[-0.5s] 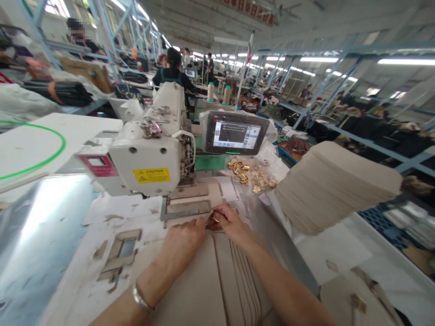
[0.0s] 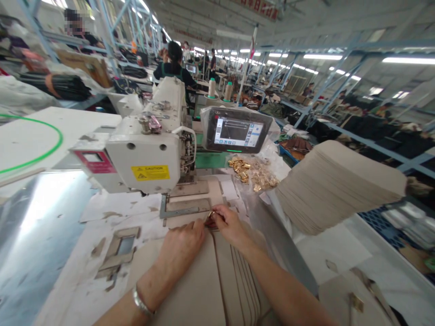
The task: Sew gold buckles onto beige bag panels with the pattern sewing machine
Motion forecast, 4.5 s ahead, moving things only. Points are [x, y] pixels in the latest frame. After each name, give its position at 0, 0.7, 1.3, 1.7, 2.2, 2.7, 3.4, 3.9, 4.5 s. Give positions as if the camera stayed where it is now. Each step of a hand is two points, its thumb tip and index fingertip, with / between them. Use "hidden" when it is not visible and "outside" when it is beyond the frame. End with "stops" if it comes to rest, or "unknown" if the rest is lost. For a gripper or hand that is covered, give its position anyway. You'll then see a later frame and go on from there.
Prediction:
beige fabric strap: [207, 221] hidden hidden [200, 198] [194, 198] [193, 198] [191, 197] [194, 198] [197, 196]
gold buckle: [211, 216] [208, 214] [209, 204] [210, 198] [204, 195] [202, 194] [202, 193] [200, 194] [206, 193]
left hand: [198, 227]/[197, 232] [200, 225]/[201, 227] [200, 217]/[203, 218] [199, 212]/[198, 199] [197, 215]/[191, 200] [195, 214]/[187, 198] [190, 216]/[181, 200] [189, 212]/[191, 198] [196, 212]/[199, 199]
right hand: [211, 214]/[210, 212] [212, 222]/[202, 211] [207, 222]/[201, 224] [206, 200]/[212, 205] [201, 197]/[205, 201] [198, 195]/[204, 199] [201, 194]/[205, 198] [200, 194]/[204, 198] [205, 196]/[210, 199]

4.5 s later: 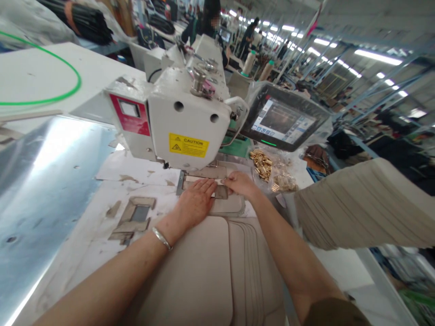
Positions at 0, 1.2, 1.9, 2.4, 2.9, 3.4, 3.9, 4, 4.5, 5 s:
beige fabric strap: [215, 181] [216, 182] [217, 182] [216, 183] [215, 182] [217, 182] [205, 180] [204, 181] [204, 180] [194, 179]
left hand: [213, 197]/[216, 184] [213, 198]/[216, 185] [213, 199]/[217, 185] [212, 199]/[217, 184] [213, 199]/[217, 185] [214, 198]/[218, 184] [219, 197]/[224, 186] [221, 198]/[224, 187] [222, 199]/[225, 189] [204, 197]/[209, 191]
right hand: [222, 182]/[226, 187] [225, 184]/[233, 189] [225, 182]/[231, 183] [226, 182]/[233, 182] [226, 183]/[232, 183] [226, 184]/[231, 184] [225, 186]/[231, 185] [224, 185]/[231, 186] [226, 184]/[229, 186] [212, 182]/[217, 185]

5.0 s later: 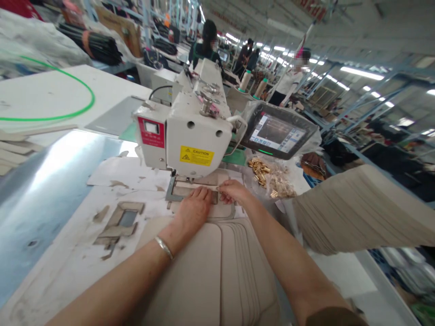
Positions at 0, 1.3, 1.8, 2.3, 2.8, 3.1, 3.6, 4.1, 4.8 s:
beige fabric strap: [198, 186] [200, 183] [210, 184] [211, 185] [232, 189] [243, 194] [257, 215] [265, 230] hidden
gold buckle: [219, 188] [218, 185] [230, 186] [231, 187] [255, 190] [267, 198] [285, 220] [297, 237] [326, 280]
beige bag panel: [211, 193] [211, 193] [211, 193] [222, 192] [243, 192] [263, 197] [276, 217] [283, 234] [360, 313]
beige bag panel: [181, 274] [181, 274] [181, 274] [181, 274] [181, 274] [181, 274] [205, 260] [205, 261] [207, 271]
left hand: [208, 202]/[212, 197] [187, 197]/[185, 193] [198, 206]/[193, 212] [208, 228]/[202, 222] [203, 227]/[200, 223] [205, 225]/[201, 225] [210, 221]/[205, 222] [210, 221]/[206, 223] [217, 225]/[217, 232]
right hand: [215, 189]/[220, 191] [216, 186]/[218, 187] [227, 187]/[229, 188] [228, 191]/[230, 191] [251, 191]/[254, 194] [265, 199]/[269, 202] [283, 221]/[288, 224] [297, 241]/[305, 245] [241, 242]/[240, 223]

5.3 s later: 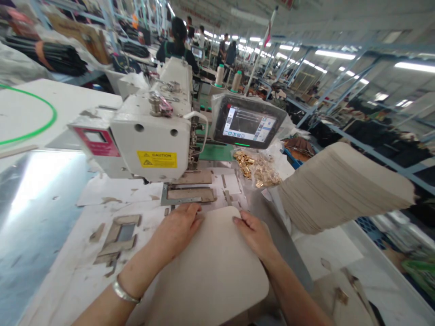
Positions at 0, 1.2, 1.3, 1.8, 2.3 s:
beige bag panel: [212, 263] [202, 192] stops
left hand: [198, 218]/[200, 214] [202, 231]/[201, 214] stops
right hand: [234, 219]/[232, 228] [220, 176]/[222, 176] [219, 176]/[221, 176] [230, 206]/[225, 193] [232, 211]/[224, 200]

